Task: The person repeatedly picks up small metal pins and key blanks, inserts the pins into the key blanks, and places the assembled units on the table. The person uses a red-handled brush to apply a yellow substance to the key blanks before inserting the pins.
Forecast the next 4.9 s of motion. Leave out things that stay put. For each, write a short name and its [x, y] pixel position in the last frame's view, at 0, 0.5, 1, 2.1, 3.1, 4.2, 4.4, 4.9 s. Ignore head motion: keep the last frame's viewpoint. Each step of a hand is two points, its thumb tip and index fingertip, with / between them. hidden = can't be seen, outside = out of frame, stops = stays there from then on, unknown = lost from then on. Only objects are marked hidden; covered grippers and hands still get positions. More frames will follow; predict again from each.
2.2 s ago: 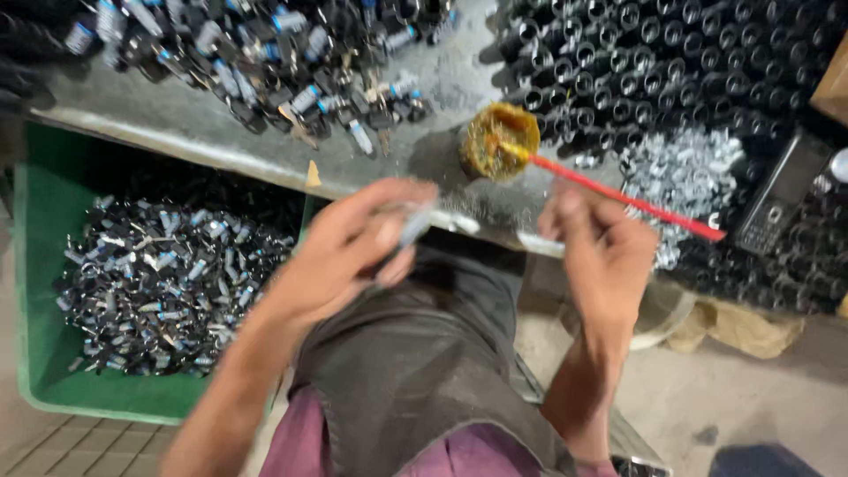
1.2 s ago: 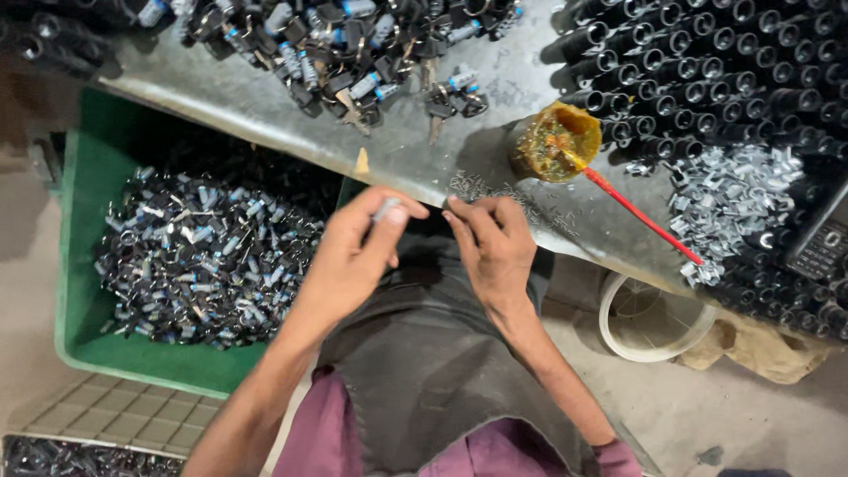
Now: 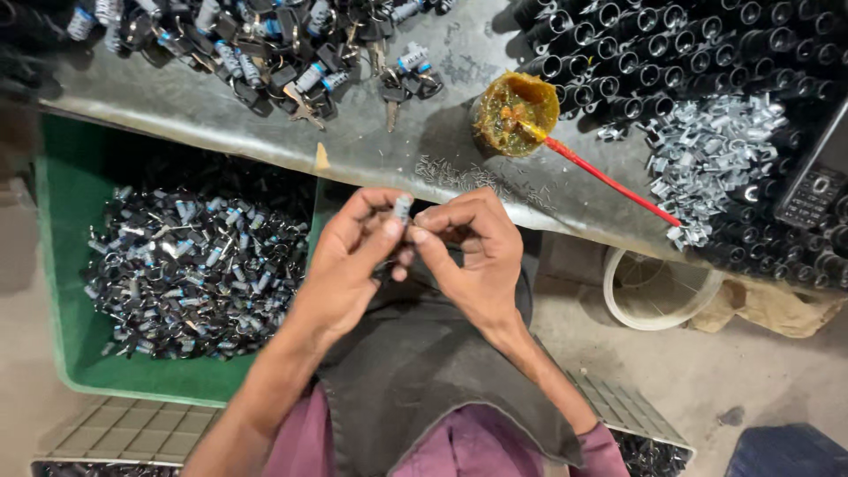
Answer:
red-handled brush: [599, 175] [599, 175] [599, 175] [599, 175] [599, 175] [633, 173] [637, 190] [586, 178]
lock cylinder with key: [401, 209] [419, 229] [435, 229] [296, 202] hidden hidden hidden hidden
lock cylinder with key: [412, 58] [412, 58] [412, 58] [412, 58] [396, 217] [466, 151] [477, 134] hidden
left hand: [399, 221]/[407, 204] [411, 245]/[398, 231] [435, 243]/[414, 229] [299, 220]/[284, 202] [392, 226]/[405, 206] [449, 170]/[458, 159] [444, 150]/[456, 148] [304, 258]/[298, 244]
right hand: [421, 233]/[433, 224] [430, 241]/[442, 231] [558, 214]/[544, 183] [437, 239]/[435, 206] [424, 238]/[435, 229] [628, 175]/[633, 161] [651, 189]/[647, 175] [572, 190]/[560, 183]

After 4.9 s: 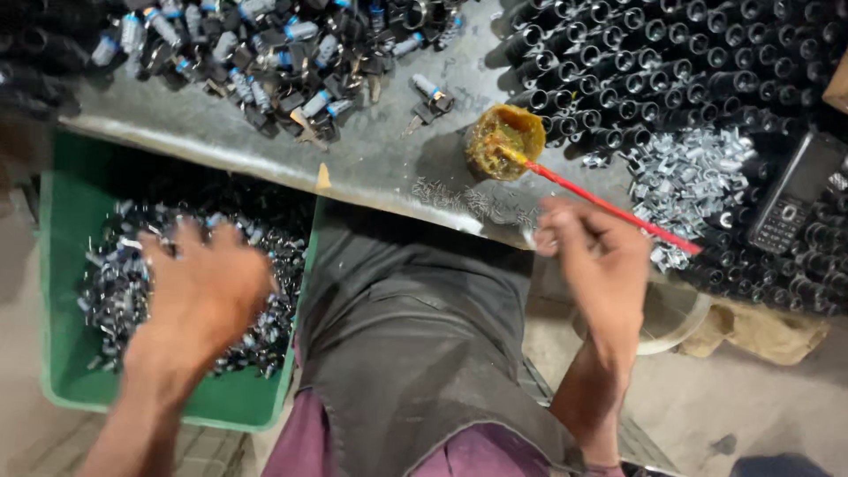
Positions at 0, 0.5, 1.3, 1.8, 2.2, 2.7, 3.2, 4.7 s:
red-handled brush: [596, 200] [596, 200] [596, 200] [596, 200] [596, 200] [596, 200] [587, 202] [580, 207]
lock cylinder with key: [427, 87] [427, 87] [380, 240] [388, 216] [418, 240] [429, 253] [453, 195] hidden
left hand: [303, 274]/[297, 261] [407, 78]/[414, 61] [403, 250]/[400, 250] [385, 227]/[398, 208] [406, 254]/[417, 242] [414, 261]/[429, 246] [431, 215]/[441, 206] [364, 137]/[352, 120]
right hand: [560, 214]/[549, 207] [407, 228]/[407, 200] [417, 258]/[424, 246] [426, 249]/[435, 239] [427, 257]/[437, 246] [439, 267]/[452, 259] [610, 210]/[613, 201] [397, 228]/[405, 219]

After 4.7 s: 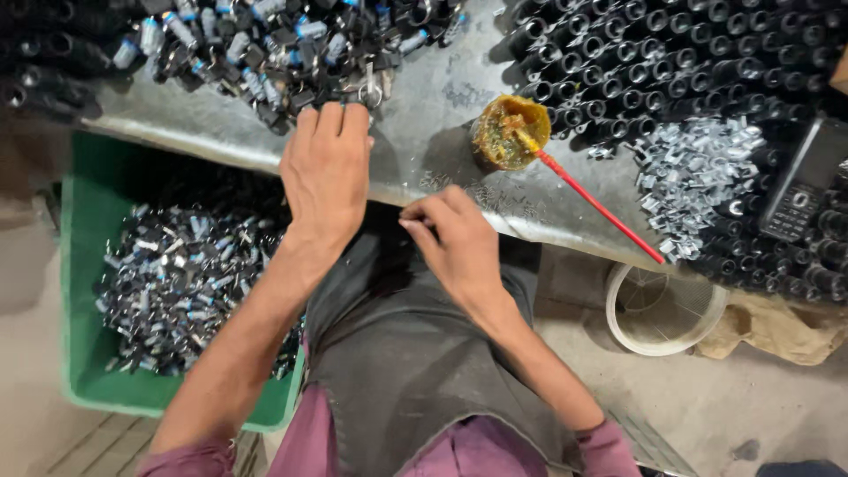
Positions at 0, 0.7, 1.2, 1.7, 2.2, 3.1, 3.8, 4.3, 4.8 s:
red-handled brush: [587, 197] [587, 197] [587, 197] [587, 197] [587, 197] [587, 197] [617, 177] [587, 165] [587, 165]
lock cylinder with key: hidden hidden hidden hidden [444, 217] [448, 231] [473, 166] hidden hidden
left hand: [373, 136]/[360, 120] [447, 24]/[456, 14] [503, 3]/outside unknown
right hand: [406, 225]/[413, 216] [441, 269]/[449, 272] [427, 273]/[435, 276] [429, 264]/[436, 261] [455, 235]/[468, 235] [573, 233]/[573, 204] [633, 187]/[621, 181] [451, 237]/[455, 210] [453, 229]/[457, 210]

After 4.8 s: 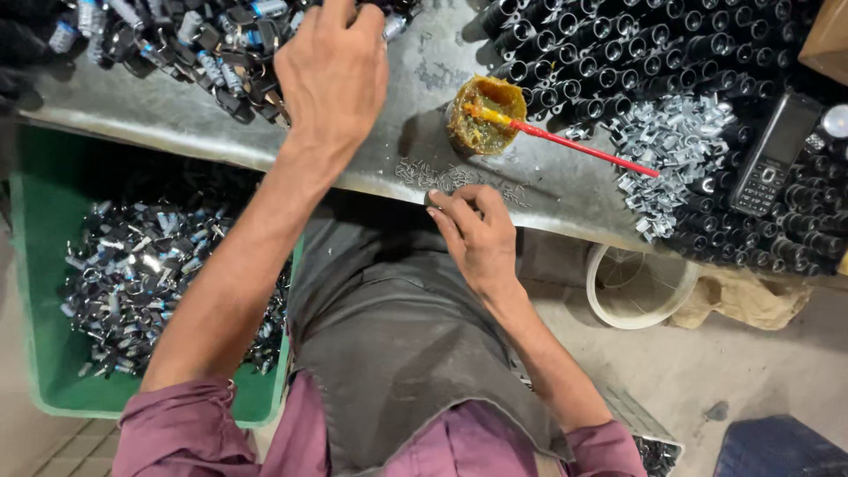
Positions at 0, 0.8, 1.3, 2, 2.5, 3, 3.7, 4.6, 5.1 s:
red-handled brush: [563, 142] [563, 142] [563, 142] [563, 142] [563, 142] [600, 162] [566, 145] stops
lock cylinder with key: [392, 27] [410, 111] [382, 191] [420, 234] [432, 257] [435, 149] [322, 231] hidden hidden
lock cylinder with key: [296, 97] [296, 97] [296, 97] [296, 97] [296, 97] [296, 97] [296, 97] [268, 119] [367, 212]
left hand: [380, 19]/[376, 15] [418, 128]/[409, 94] [374, 207]/[387, 186] [405, 240]/[425, 229] [417, 255]/[440, 246] [413, 160]/[426, 153] [316, 232]/[336, 213] [285, 124]/[264, 110] [359, 202]/[396, 195]
right hand: [432, 214]/[434, 194] [458, 212]/[471, 211] [433, 236]/[445, 226] [432, 247]/[443, 239] [444, 269]/[468, 227] [616, 170]/[619, 158] [478, 232]/[474, 212] [400, 207]/[389, 185] [425, 226]/[428, 216]

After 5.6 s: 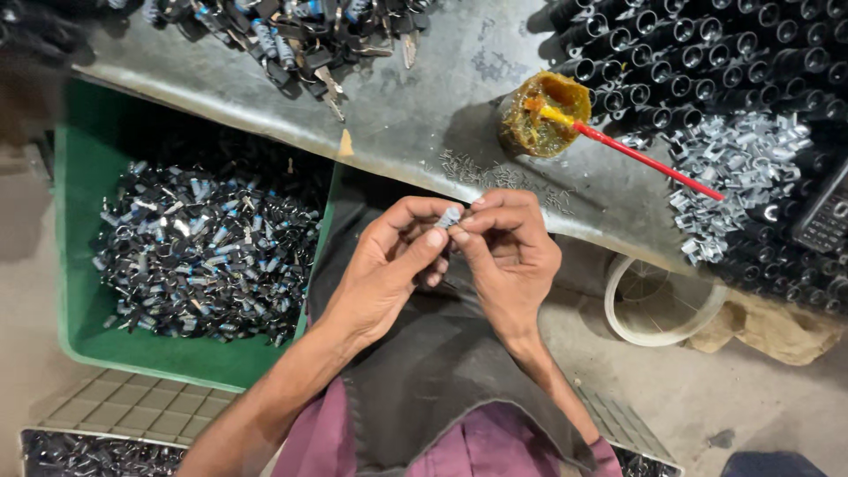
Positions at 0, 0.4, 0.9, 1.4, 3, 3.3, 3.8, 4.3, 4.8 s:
red-handled brush: [628, 154] [628, 154] [644, 155] [664, 188] [640, 158] [640, 158] [640, 158] [640, 158] [655, 182]
lock cylinder with key: [449, 217] [453, 229] [473, 177] [498, 140] hidden hidden hidden hidden hidden
lock cylinder with key: hidden hidden hidden hidden hidden [434, 203] [450, 224] [475, 190] [499, 138]
left hand: [436, 233]/[448, 216] [441, 240]/[458, 221] [449, 186]/[457, 178] [467, 151]/[485, 148] unknown
right hand: [459, 230]/[472, 222] [459, 243]/[482, 229] [678, 177]/[679, 156] [688, 199]/[688, 187] [477, 236]/[486, 240] [462, 233]/[478, 223] [460, 238]/[473, 230] [657, 182]/[657, 155] [674, 187]/[673, 176]

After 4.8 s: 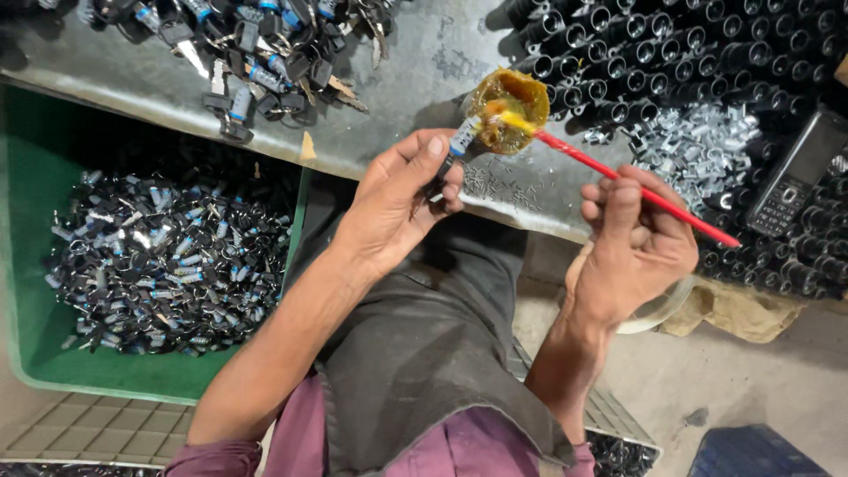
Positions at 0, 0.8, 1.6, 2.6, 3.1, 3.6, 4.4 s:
red-handled brush: [613, 175] [594, 149] stops
lock cylinder with key: [240, 103] [240, 103] [400, 225] [433, 248] [435, 257] [437, 262] [331, 170]
left hand: [430, 147]/[450, 144] [249, 132]/[219, 114] [384, 228]/[400, 221] [418, 248]/[438, 243] [414, 253]/[440, 252] [419, 256]/[444, 255] [329, 179]/[345, 168]
right hand: [633, 179]/[632, 169] [388, 193]/[391, 163] [413, 240]/[424, 228] [433, 263]/[453, 236] [434, 271]/[455, 243] [441, 272]/[460, 245] [473, 230]/[472, 208]

